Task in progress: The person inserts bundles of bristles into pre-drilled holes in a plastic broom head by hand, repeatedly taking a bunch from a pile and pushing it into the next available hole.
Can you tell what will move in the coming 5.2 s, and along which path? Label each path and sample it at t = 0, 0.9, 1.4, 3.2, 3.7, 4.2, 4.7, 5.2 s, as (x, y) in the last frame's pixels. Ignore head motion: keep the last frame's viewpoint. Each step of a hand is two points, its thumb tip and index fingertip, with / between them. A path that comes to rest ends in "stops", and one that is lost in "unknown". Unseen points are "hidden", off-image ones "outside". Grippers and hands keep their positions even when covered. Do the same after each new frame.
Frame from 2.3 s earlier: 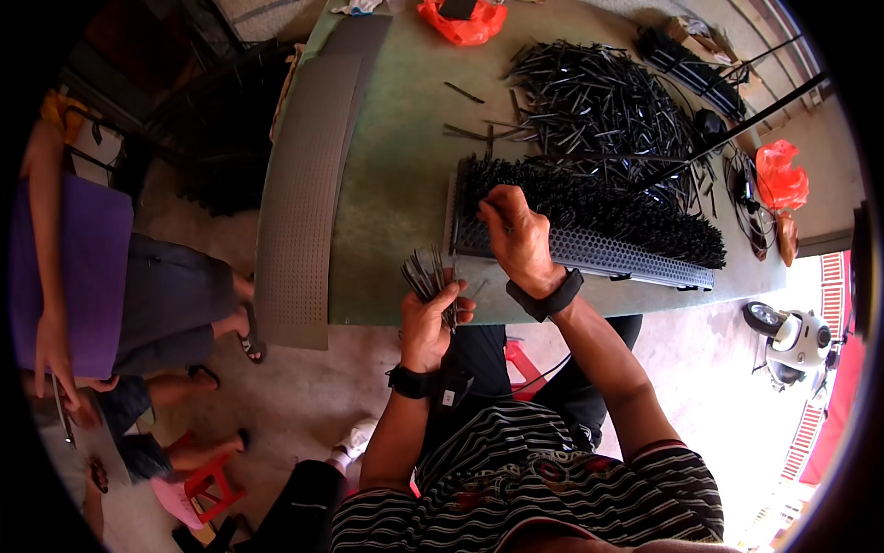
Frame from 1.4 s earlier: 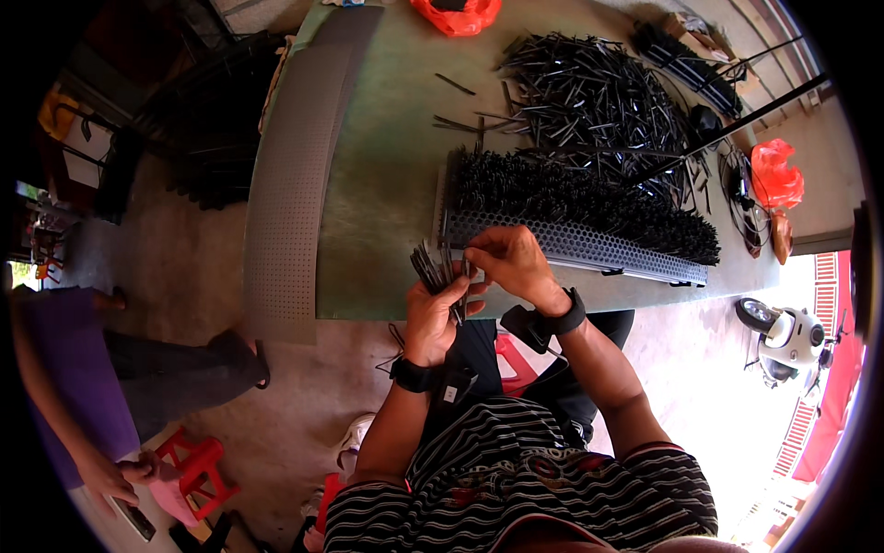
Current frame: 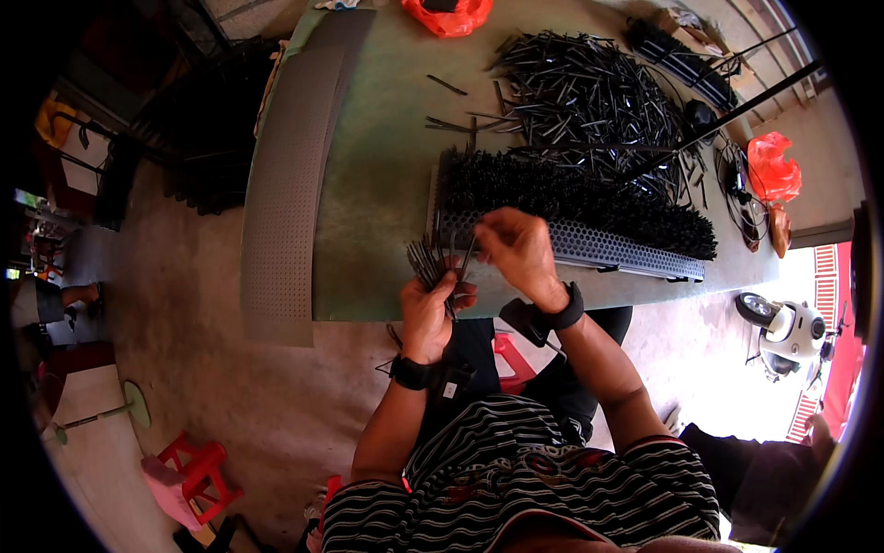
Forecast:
bunch of black bristle strips: (437, 267) (441, 271) (430, 273) (447, 270) (443, 275) (448, 270) (449, 272) (455, 274)
left hand: (452, 272)/(454, 262) (456, 274)/(462, 265) (447, 274)/(451, 265) (460, 276)/(465, 265) (463, 277)/(461, 268) (469, 274)/(468, 262) (463, 276)/(468, 266) (466, 279)/(474, 269)
right hand: (480, 233)/(482, 230) (470, 249)/(477, 236) (498, 203)/(503, 191) (512, 203)/(519, 187) (491, 210)/(492, 205) (515, 222)/(515, 216) (509, 203)/(514, 196) (489, 207)/(495, 200)

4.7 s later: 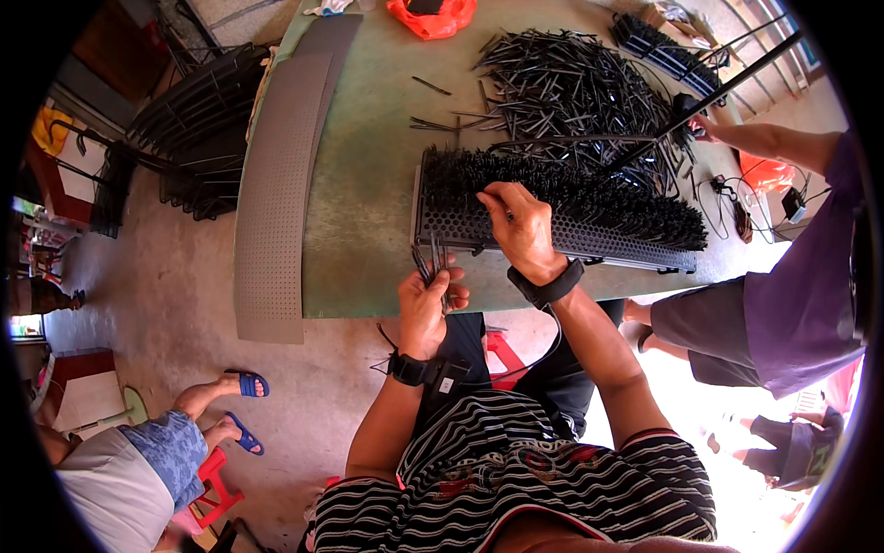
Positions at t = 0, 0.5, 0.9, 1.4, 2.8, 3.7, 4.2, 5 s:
bunch of black bristle strips: (432, 267) (437, 269) (455, 278) (439, 268) (444, 274) (451, 270) (454, 272) (478, 274)
left hand: (446, 270)/(451, 261) (448, 273)/(457, 263) (465, 269)/(476, 273) (450, 270)/(461, 262) (449, 261)/(464, 252) (458, 271)/(470, 263) (460, 271)/(473, 263) (481, 276)/(500, 272)
right hand: (488, 196)/(492, 189) (468, 202)/(474, 194) (475, 255)/(473, 252) (505, 207)/(507, 196) (492, 278)/(477, 259) (529, 208)/(534, 203) (514, 209)/(521, 207) (511, 238)/(507, 236)

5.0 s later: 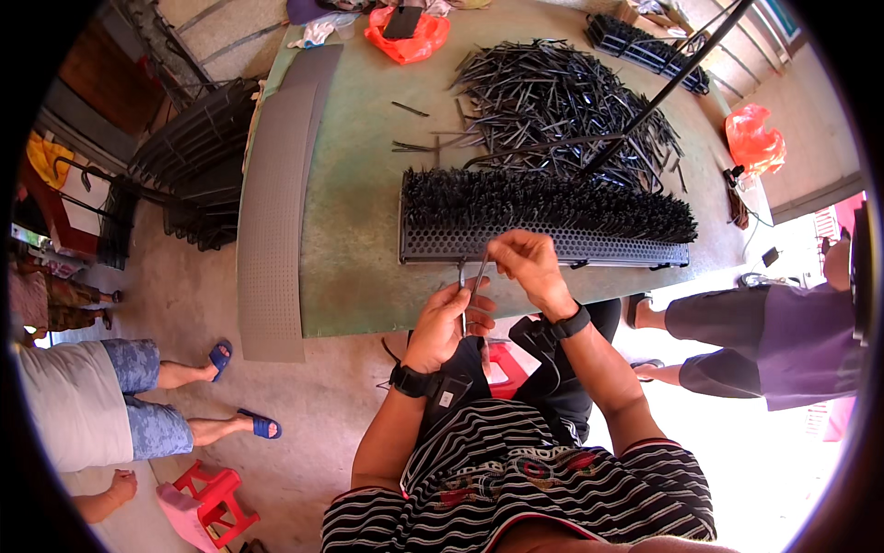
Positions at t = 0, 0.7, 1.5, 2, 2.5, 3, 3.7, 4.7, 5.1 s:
left hand: (465, 288)/(485, 283) (457, 285)/(476, 280) (464, 294)/(480, 286) (444, 295)/(461, 286) (384, 328)/(399, 309) (343, 347)/(355, 323) (282, 313)/(297, 275) (364, 209)/(365, 200) (395, 207)/(392, 207)
right hand: (491, 249)/(488, 248) (501, 214)/(498, 206) (523, 210)/(526, 203) (508, 218)/(509, 213) (585, 244)/(587, 237) (674, 312)/(677, 305) (671, 320)/(672, 315) (611, 308)/(614, 297) (619, 262)/(610, 272)

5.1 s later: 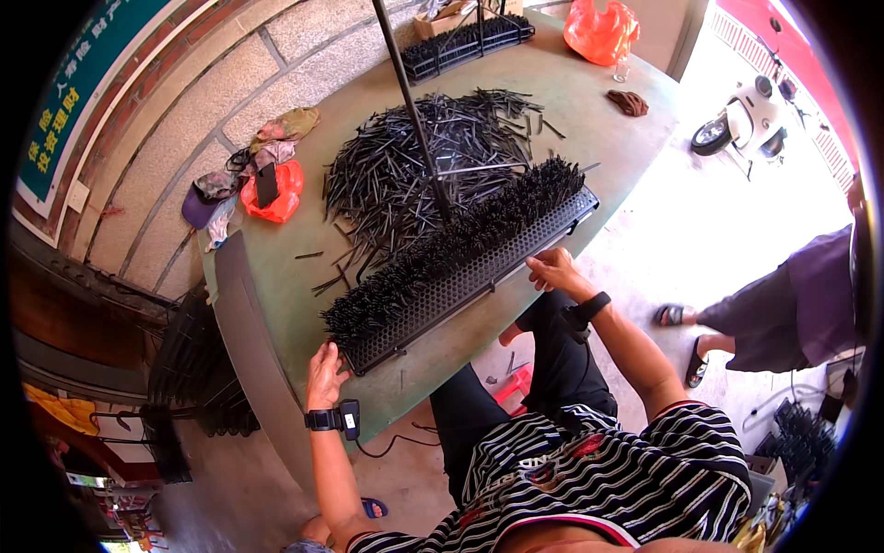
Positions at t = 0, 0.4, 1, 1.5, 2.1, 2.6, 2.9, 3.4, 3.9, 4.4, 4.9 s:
left hand: (331, 342)/(336, 340) (328, 344)/(336, 344) (341, 341)/(353, 337) (341, 339)/(345, 327) (231, 387)/(232, 374) (218, 443)/(216, 429) (215, 452)/(212, 437) (261, 372)/(261, 366) (209, 404)/(206, 387) (225, 410)/(218, 391) (272, 378)/(269, 368)
right hand: (528, 260)/(531, 271) (526, 252)/(528, 267) (545, 245)/(545, 258) (551, 253)/(555, 248) (522, 325)/(523, 323) (523, 324)/(523, 321) (528, 324)/(527, 320) (525, 334)/(523, 327) (478, 375)/(460, 355) (388, 448)/(348, 426) (376, 453)/(328, 429)

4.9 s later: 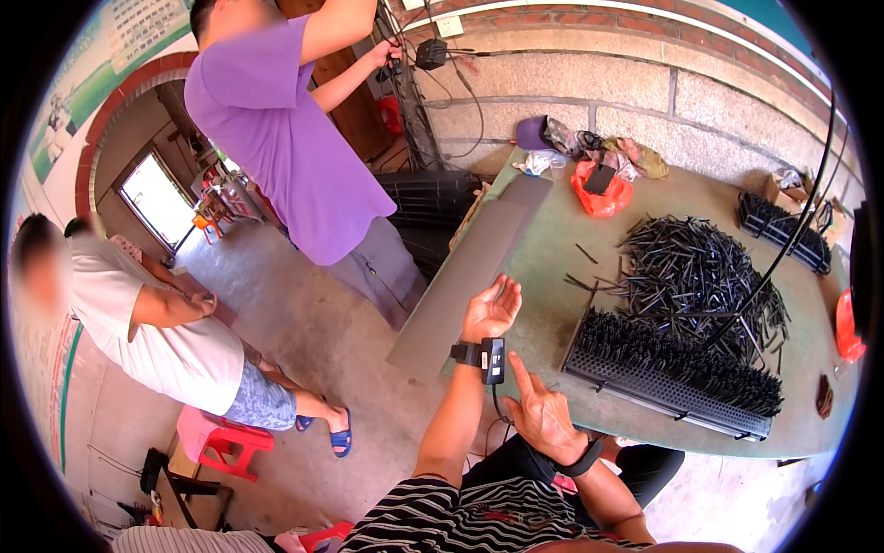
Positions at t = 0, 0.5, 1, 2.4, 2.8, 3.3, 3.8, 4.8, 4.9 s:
left hand: (496, 285)/(501, 278) (486, 291)/(489, 284) (487, 281)/(488, 276) (586, 281)/(590, 281) (587, 279)/(589, 279) (585, 270)/(587, 270) (586, 262)/(588, 262) (581, 256)/(583, 256) (581, 255)/(582, 255)
right hand: (510, 404)/(518, 355) (507, 404)/(516, 355) (503, 406)/(502, 355) (582, 351)/(594, 336) (594, 351)/(605, 335) (589, 353)/(595, 338) (584, 361)/(583, 350) (579, 377)/(575, 372) (580, 380)/(575, 376)

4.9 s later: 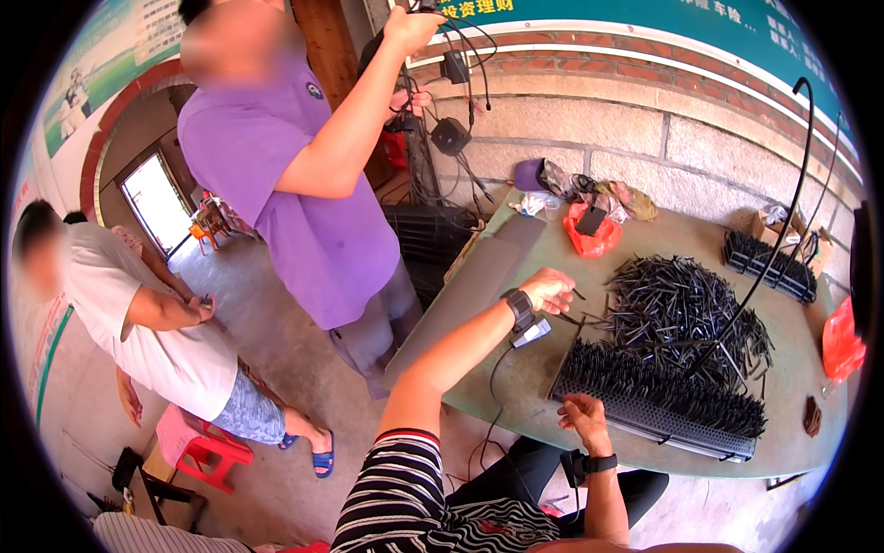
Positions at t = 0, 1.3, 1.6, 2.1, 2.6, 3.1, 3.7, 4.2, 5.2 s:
handful of black bristle strips: hidden hidden hidden hidden (640, 291) (641, 297) (622, 297) (584, 311) (596, 316)
left hand: (572, 289)/(573, 289) (636, 303)/(625, 258) (639, 307)/(633, 263) (640, 307)/(631, 266) (637, 302)/(632, 277) (638, 308)/(630, 282) (610, 306)/(613, 285) (569, 322)/(563, 280) (578, 332)/(580, 308)
right hand: (567, 405)/(563, 401) (610, 477)/(605, 481) (610, 477)/(606, 482) (608, 480)/(604, 483) (608, 480)/(605, 483) (610, 479)/(606, 482) (610, 480)/(606, 483) (613, 479)/(610, 481) (612, 471)/(615, 473)

